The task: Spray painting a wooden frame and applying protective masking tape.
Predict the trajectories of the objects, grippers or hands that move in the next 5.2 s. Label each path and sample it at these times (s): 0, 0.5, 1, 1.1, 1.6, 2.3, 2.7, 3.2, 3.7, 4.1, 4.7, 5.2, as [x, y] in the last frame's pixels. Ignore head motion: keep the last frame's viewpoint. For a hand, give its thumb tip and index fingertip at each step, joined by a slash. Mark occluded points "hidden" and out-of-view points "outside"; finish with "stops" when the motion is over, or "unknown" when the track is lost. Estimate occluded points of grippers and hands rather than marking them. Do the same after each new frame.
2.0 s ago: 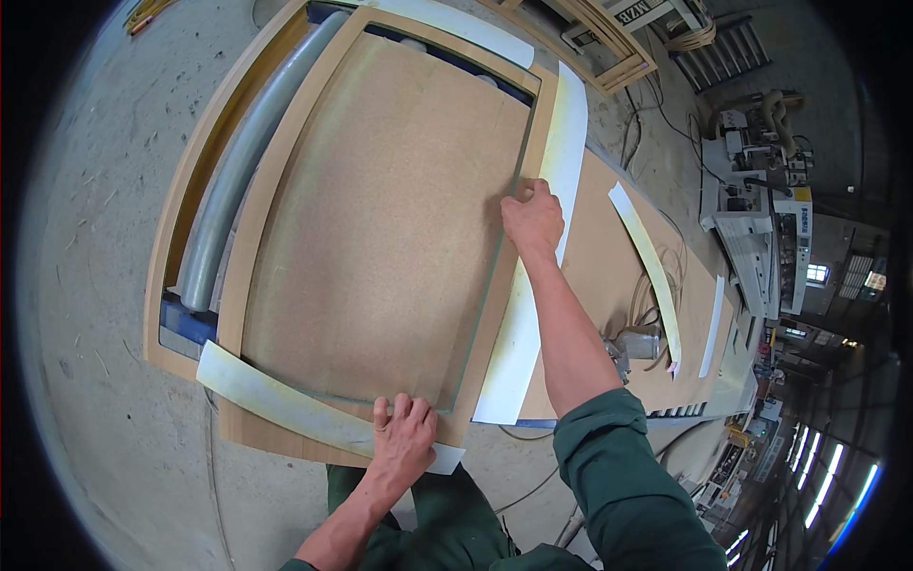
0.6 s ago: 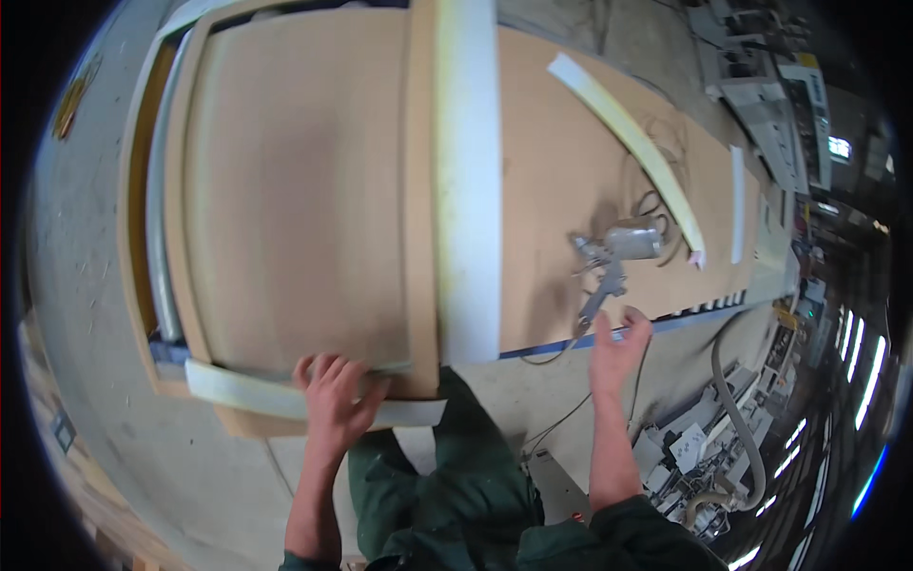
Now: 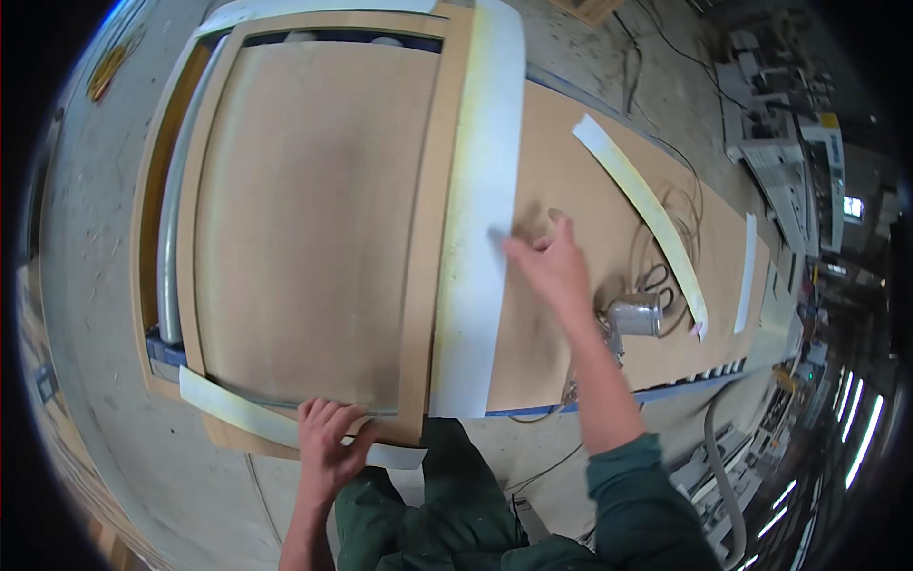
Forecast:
wide white masking strip with yellow edge: [481, 193] [483, 198] [491, 199] [491, 196] [512, 203] [481, 224] [443, 225] [467, 202] [472, 218] [461, 238] [444, 236] [425, 240]
left hand: [371, 428]/[362, 416] [400, 392]/[392, 362] [403, 389]/[396, 361] [404, 388]/[397, 361] [406, 386]/[400, 361] [405, 384]/[401, 357] [408, 384]/[400, 355] [400, 386]/[395, 356] [405, 381]/[399, 356] [406, 379]/[394, 352] [383, 402]/[385, 393] [448, 410]/[416, 389]
right hand: [508, 247]/[555, 219] [480, 258]/[544, 221] [469, 272]/[545, 226] [467, 274]/[544, 222] [532, 248]/[544, 230] [498, 272]/[488, 260] [470, 306]/[461, 291] [486, 275]/[477, 256] [494, 271]/[499, 259] [486, 274]/[502, 262] [413, 311]/[466, 265] [420, 306]/[471, 258]

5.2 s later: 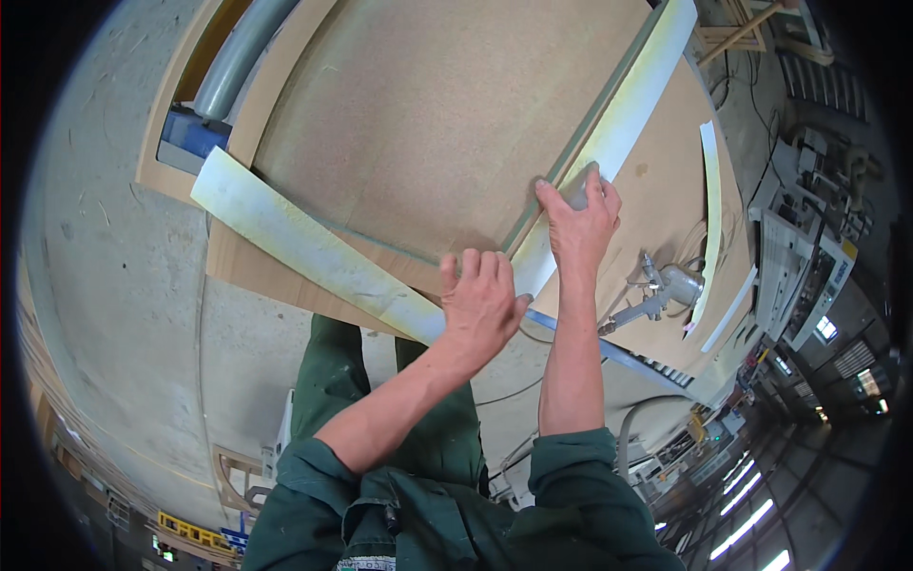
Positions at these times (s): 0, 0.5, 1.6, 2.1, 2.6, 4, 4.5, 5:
left hand: [522, 300]/[501, 267] [520, 293]/[502, 264] [456, 300]/[469, 289] [457, 300]/[466, 296] [513, 281]/[500, 257] [470, 305]/[490, 280] [462, 316]/[491, 282] [452, 316]/[488, 281]

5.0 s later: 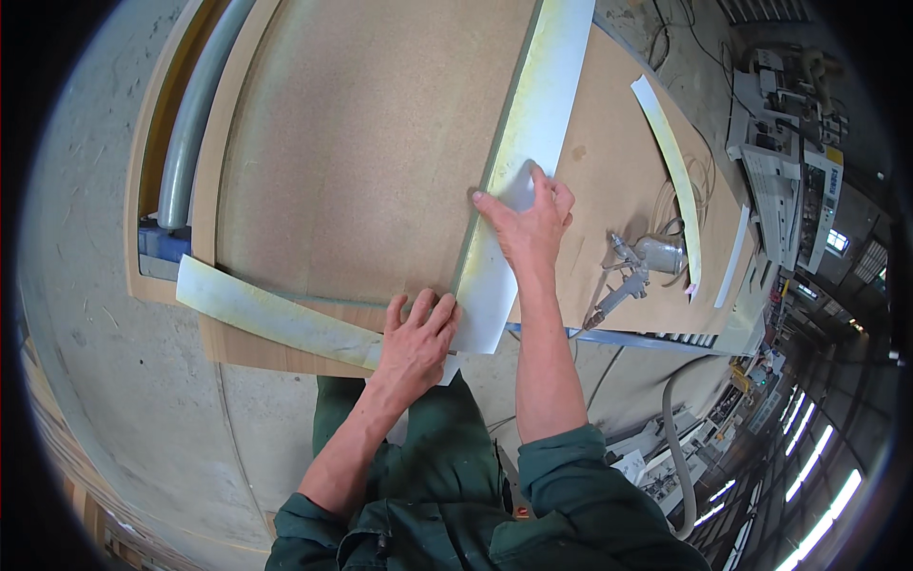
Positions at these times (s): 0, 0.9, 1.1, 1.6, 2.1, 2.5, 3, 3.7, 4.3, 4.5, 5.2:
wide white masking strip with yellow edge: [531, 138] [528, 140] [526, 142] [528, 149] [520, 159] [513, 159] [520, 155] [526, 157] [536, 131] [522, 121] [527, 143]
medium yellow-stained white masking strip: [302, 328] [302, 328] [302, 328] [302, 328] [313, 334] [328, 323] [329, 325] [331, 325] [381, 327] stops
metal spray gun with paint cup: [639, 270] [639, 270] [639, 270] [639, 270] [639, 270] [639, 270] [639, 270] [639, 270] [639, 270] [639, 270] [631, 294]
left hand: [431, 348]/[455, 308] [430, 348]/[452, 310] [430, 347]/[451, 309] [433, 348]/[456, 312] [386, 373]/[412, 347] [396, 352]/[413, 323] [402, 347]/[417, 318] [424, 353]/[426, 316] [475, 170]/[501, 161] [469, 156]/[489, 155] [489, 176]/[491, 154]
right hand: [478, 202]/[536, 172] [480, 200]/[523, 166] [479, 199]/[523, 165] [488, 234]/[525, 163] [485, 231]/[519, 163] [481, 228]/[515, 161] [490, 232]/[518, 161] [496, 232]/[525, 164] [483, 225]/[508, 165] [473, 212]/[500, 159] [600, 314]/[592, 316]

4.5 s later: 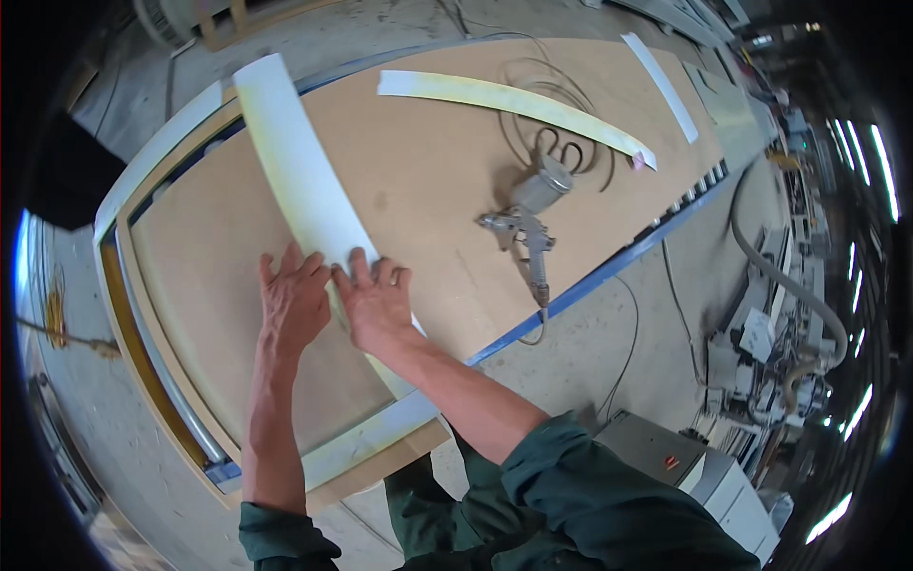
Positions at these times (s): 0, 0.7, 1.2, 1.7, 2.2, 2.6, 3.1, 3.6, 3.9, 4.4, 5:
wide white masking strip with yellow edge: [328, 228] [345, 238] [388, 313] [376, 249] [367, 188] [343, 154] [317, 167] [334, 163] [309, 109] [333, 183] [422, 245]
metal spray gun with paint cup: [531, 221] [551, 248] [521, 541] outside outside outside [166, 532] [83, 465] [70, 433] [65, 412] hidden
left hand: [316, 293]/[330, 275] [345, 287]/[333, 271] [354, 284]/[346, 241] unknown
right hand: [362, 316]/[343, 267] [540, 290]/[538, 295] [505, 545]/[516, 534] outside outside outside/[247, 566] [148, 518]/[162, 507] [80, 444]/[91, 441] [72, 421]/[86, 423] [63, 394]/[82, 398] unknown

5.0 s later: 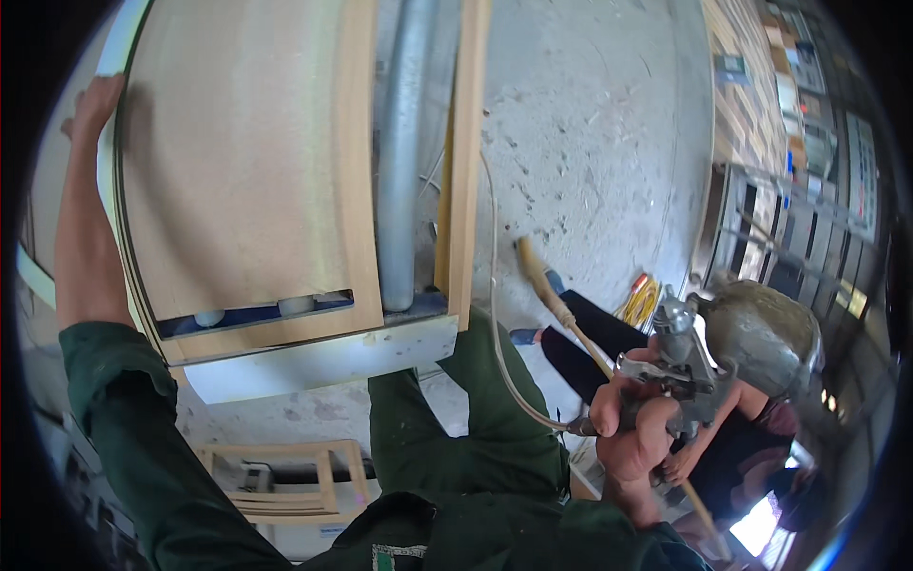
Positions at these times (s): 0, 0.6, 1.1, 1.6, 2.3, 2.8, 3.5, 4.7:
wide white masking strip with yellow edge: [107, 143] [122, 74] [127, 125] [97, 171] [113, 172] [103, 165] [100, 166] [99, 144]
metal spray gun with paint cup: [699, 364] [628, 426] [561, 459] [373, 508] [341, 326] [273, 107] [196, 113] [192, 114]
left hand: [119, 81]/[108, 77] [134, 82]/[123, 79] [141, 76]/[122, 85] [106, 70]/[97, 80] [117, 87]/[106, 77] [117, 92]/[111, 79] [113, 99]/[100, 87] [117, 100]/[107, 85]
right hand: [674, 394]/[638, 337] [601, 444]/[589, 413] [529, 470]/[515, 445] [353, 523]/[324, 488] [344, 377]/[332, 351] [280, 205]/[288, 201] [197, 163]/[220, 156] unknown

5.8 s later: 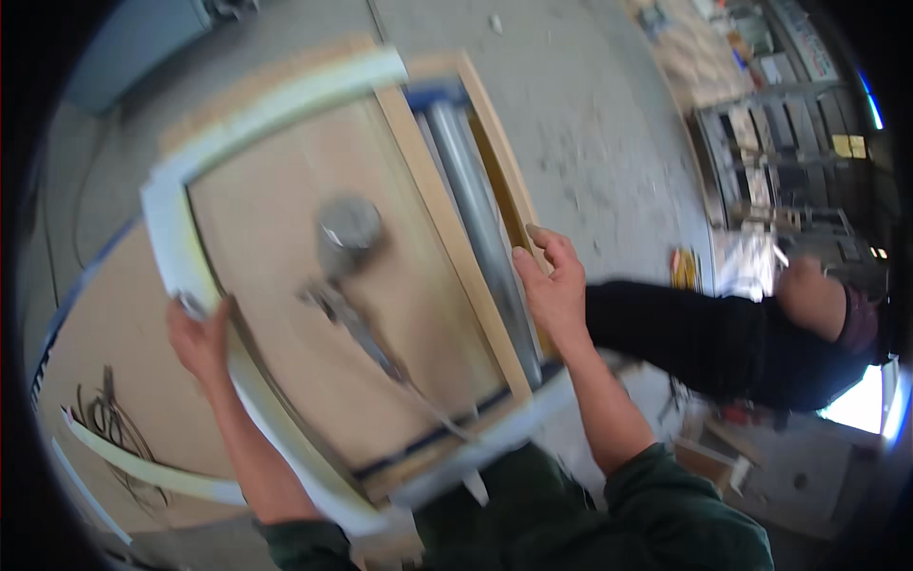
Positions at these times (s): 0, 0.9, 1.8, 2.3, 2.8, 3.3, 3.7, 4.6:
medium yellow-stained white masking strip: [278, 106] [278, 106] [278, 106] [278, 106] [278, 106] [269, 112] [272, 109] [258, 114]
right hand: [515, 262]/[527, 238] [521, 429]/[520, 400] [491, 164]/[500, 132] [404, 87]/[393, 29] [390, 83]/[379, 21] [389, 92]/[369, 48] [389, 93]/[370, 48] [370, 85]/[347, 41]

